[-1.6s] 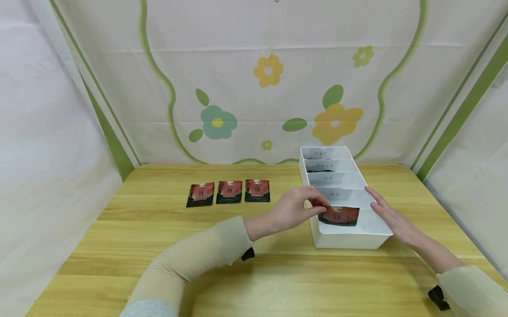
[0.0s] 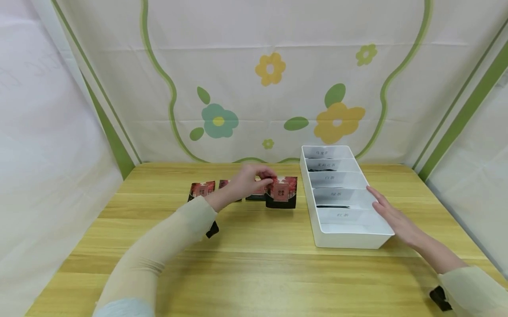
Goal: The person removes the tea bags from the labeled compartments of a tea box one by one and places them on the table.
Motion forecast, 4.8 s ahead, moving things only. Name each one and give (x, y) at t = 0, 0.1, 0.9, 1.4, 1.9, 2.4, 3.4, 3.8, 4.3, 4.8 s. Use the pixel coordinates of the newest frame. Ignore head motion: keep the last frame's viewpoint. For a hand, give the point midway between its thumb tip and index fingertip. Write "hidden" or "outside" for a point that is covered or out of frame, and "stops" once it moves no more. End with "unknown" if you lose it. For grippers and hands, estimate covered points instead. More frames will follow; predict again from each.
red and black tea bag: hidden (283, 192) (288, 185) stops
left hand: (276, 181) (278, 181) (280, 178) (280, 178) (278, 178) (279, 176) (301, 187) (321, 206) (328, 209) (327, 204)

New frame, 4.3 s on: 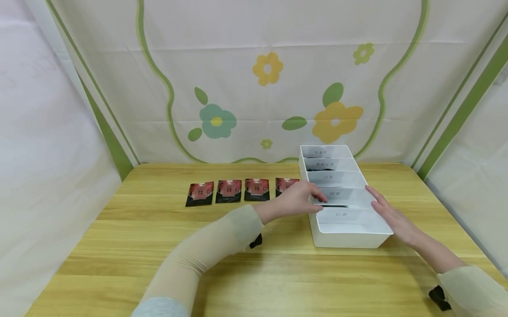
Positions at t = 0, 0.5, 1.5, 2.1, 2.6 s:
green and black tea bag: (333, 205) (333, 204) (337, 206) (332, 197) (322, 182)
left hand: (326, 208) (326, 204) (327, 212) (325, 191) (312, 173)

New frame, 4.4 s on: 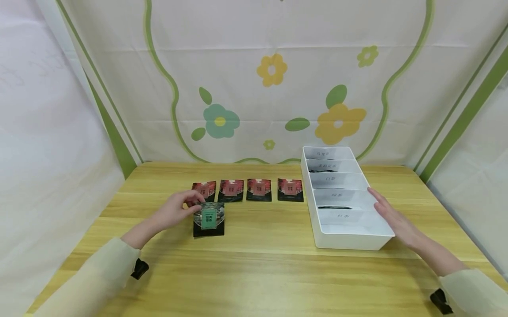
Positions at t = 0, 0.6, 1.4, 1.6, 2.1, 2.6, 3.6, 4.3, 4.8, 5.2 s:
green and black tea bag: (209, 219) (197, 221) stops
green and black tea bag: (335, 208) (335, 208) (335, 208) (335, 208) (335, 208) (335, 208) (335, 208) (337, 205) (334, 193) (318, 197)
left hand: (201, 207) (191, 210) (190, 212) (191, 209) (219, 202) (269, 199) (331, 212) (330, 206) (325, 186) (308, 189)

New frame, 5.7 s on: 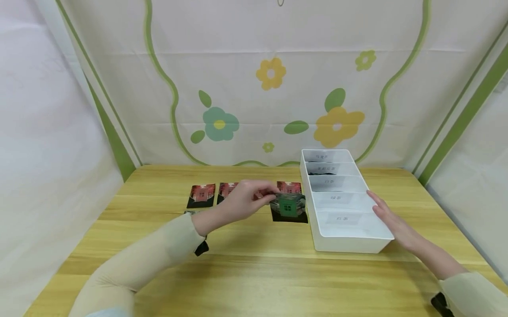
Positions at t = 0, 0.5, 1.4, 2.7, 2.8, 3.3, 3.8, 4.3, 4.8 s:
green and black tea bag: (288, 208) (256, 211) (227, 223) (227, 221) stops
left hand: (278, 199) (246, 201) (224, 211) (220, 211) (220, 210) (225, 204) (254, 199) (291, 182) (315, 183)

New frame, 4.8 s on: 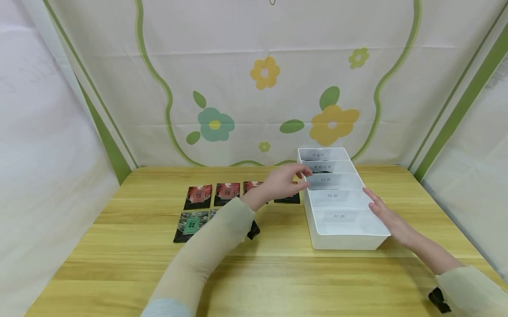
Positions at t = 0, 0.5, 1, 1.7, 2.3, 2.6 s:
white and black tea bag: hidden hidden (326, 188) (323, 185) (323, 178) (320, 175)
left hand: (312, 182) (323, 193) (322, 191) (319, 186) (317, 173) (312, 169)

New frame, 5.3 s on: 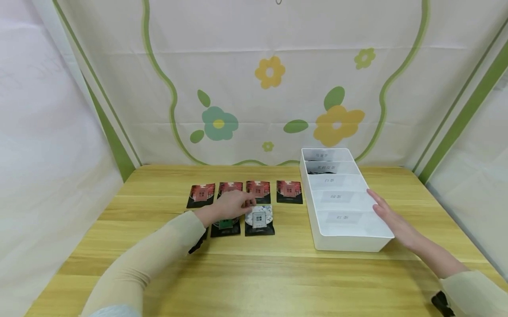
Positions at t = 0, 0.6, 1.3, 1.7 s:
left hand: (254, 210) (252, 209) (284, 192) (306, 175)

